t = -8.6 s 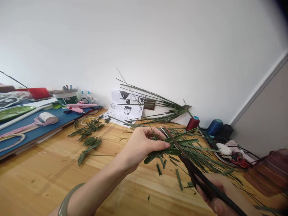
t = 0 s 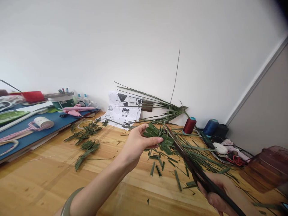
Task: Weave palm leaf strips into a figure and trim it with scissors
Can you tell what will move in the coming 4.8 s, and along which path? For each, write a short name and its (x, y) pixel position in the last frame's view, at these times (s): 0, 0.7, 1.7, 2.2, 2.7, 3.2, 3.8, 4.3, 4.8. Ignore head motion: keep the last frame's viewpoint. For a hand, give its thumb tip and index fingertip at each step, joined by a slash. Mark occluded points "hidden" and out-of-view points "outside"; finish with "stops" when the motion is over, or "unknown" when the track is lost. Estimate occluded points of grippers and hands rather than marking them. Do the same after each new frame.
woven green palm leaf figure: (160, 138) (159, 137) (169, 143) (170, 143) (170, 143) (167, 149) (161, 138) (162, 142) (165, 140)
black-handled scissors: (193, 166) (178, 176) (182, 180) stops
left hand: (164, 140)/(158, 130) (160, 140)/(159, 135) (170, 147)/(167, 145) (170, 148)/(169, 151) (171, 149)/(169, 145) (167, 149)/(166, 146) (161, 140)/(160, 138) (165, 148)/(163, 145) (164, 142)/(164, 143)
right hand: (209, 196)/(211, 199) (189, 176)/(185, 175) (176, 145)/(174, 148) (177, 145)/(175, 153) (177, 144)/(178, 153) (173, 149)/(172, 153) (175, 147)/(170, 140) (178, 148)/(173, 142) (175, 158)/(169, 155)

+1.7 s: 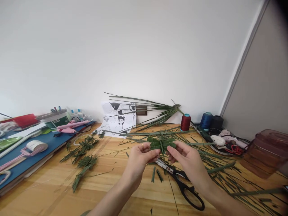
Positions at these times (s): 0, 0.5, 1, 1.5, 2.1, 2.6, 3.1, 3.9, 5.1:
woven green palm leaf figure: (161, 146) (162, 146) (163, 146) (161, 152) (154, 142) (155, 146) (157, 143) (151, 138) (159, 146)
left hand: (162, 150)/(160, 149) (163, 151)/(162, 154) (164, 152)/(163, 148) (160, 153)/(160, 149) (154, 144)/(153, 142) (159, 151)/(158, 148) (156, 146)/(158, 146) (155, 143)/(153, 143) (164, 153)/(158, 158)
right hand: (168, 147)/(167, 150) (169, 146)/(169, 155) (169, 146)/(172, 154) (166, 152)/(166, 156) (168, 149)/(164, 142) (170, 149)/(165, 144) (169, 160)/(162, 159) (185, 157)/(182, 155) (180, 161)/(184, 168)

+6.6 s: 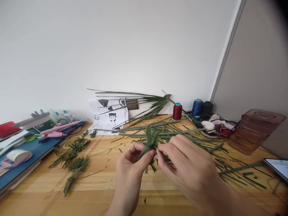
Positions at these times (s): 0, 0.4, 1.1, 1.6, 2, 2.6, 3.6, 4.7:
woven green palm leaf figure: (150, 142) (151, 141) (151, 142) (151, 142) (147, 139) (144, 138) (146, 140) (158, 148)
left hand: (155, 150)/(147, 153) (154, 151)/(147, 153) (155, 152)/(148, 155) (155, 152)/(149, 153) (151, 147)/(146, 148) (148, 146)/(145, 147) (151, 150)/(142, 155) (147, 156)/(153, 150)
right hand: (162, 151)/(163, 158) (162, 151)/(165, 159) (162, 149)/(160, 150) (162, 149)/(159, 153) (160, 150)/(158, 148) (163, 145)/(162, 148) (161, 153)/(158, 154) (162, 150)/(161, 146)

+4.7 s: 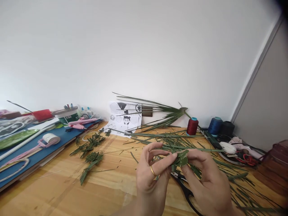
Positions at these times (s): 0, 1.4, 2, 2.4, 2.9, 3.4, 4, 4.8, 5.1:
woven green palm leaf figure: (181, 159) (173, 154) (178, 161) (179, 162) (167, 158) (168, 144) (165, 147) (164, 146) (163, 153)
left hand: (170, 164)/(182, 159) (178, 162)/(178, 156) (185, 173)/(185, 167) (186, 174)/(186, 167) (169, 162)/(171, 157) (163, 150)/(162, 141) (164, 147)/(163, 148) (166, 149)/(164, 148) (161, 142)/(160, 139)
right hand: (182, 162)/(183, 157) (178, 147)/(177, 152) (191, 136)/(192, 136) (199, 131)/(199, 131) (194, 130)/(191, 131) (174, 146)/(174, 152) (172, 148)/(170, 149) (173, 148)/(171, 146) (171, 152)/(170, 151)

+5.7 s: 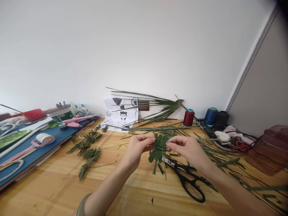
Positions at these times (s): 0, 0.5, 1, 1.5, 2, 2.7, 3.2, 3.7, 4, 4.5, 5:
woven green palm leaf figure: (159, 148) (160, 148) (161, 150) (160, 151) (163, 155) (166, 158) (162, 153) (164, 155) (165, 155) (164, 152) (164, 151)
left hand: (156, 138)/(158, 140) (157, 139)/(160, 140) (157, 140)/(159, 141) (158, 139)/(159, 142) (163, 145)/(161, 149) (167, 147)/(163, 150) (161, 142)/(160, 145) (162, 143)/(163, 150) (163, 144)/(162, 152) (157, 137)/(161, 143) (159, 140)/(159, 145)

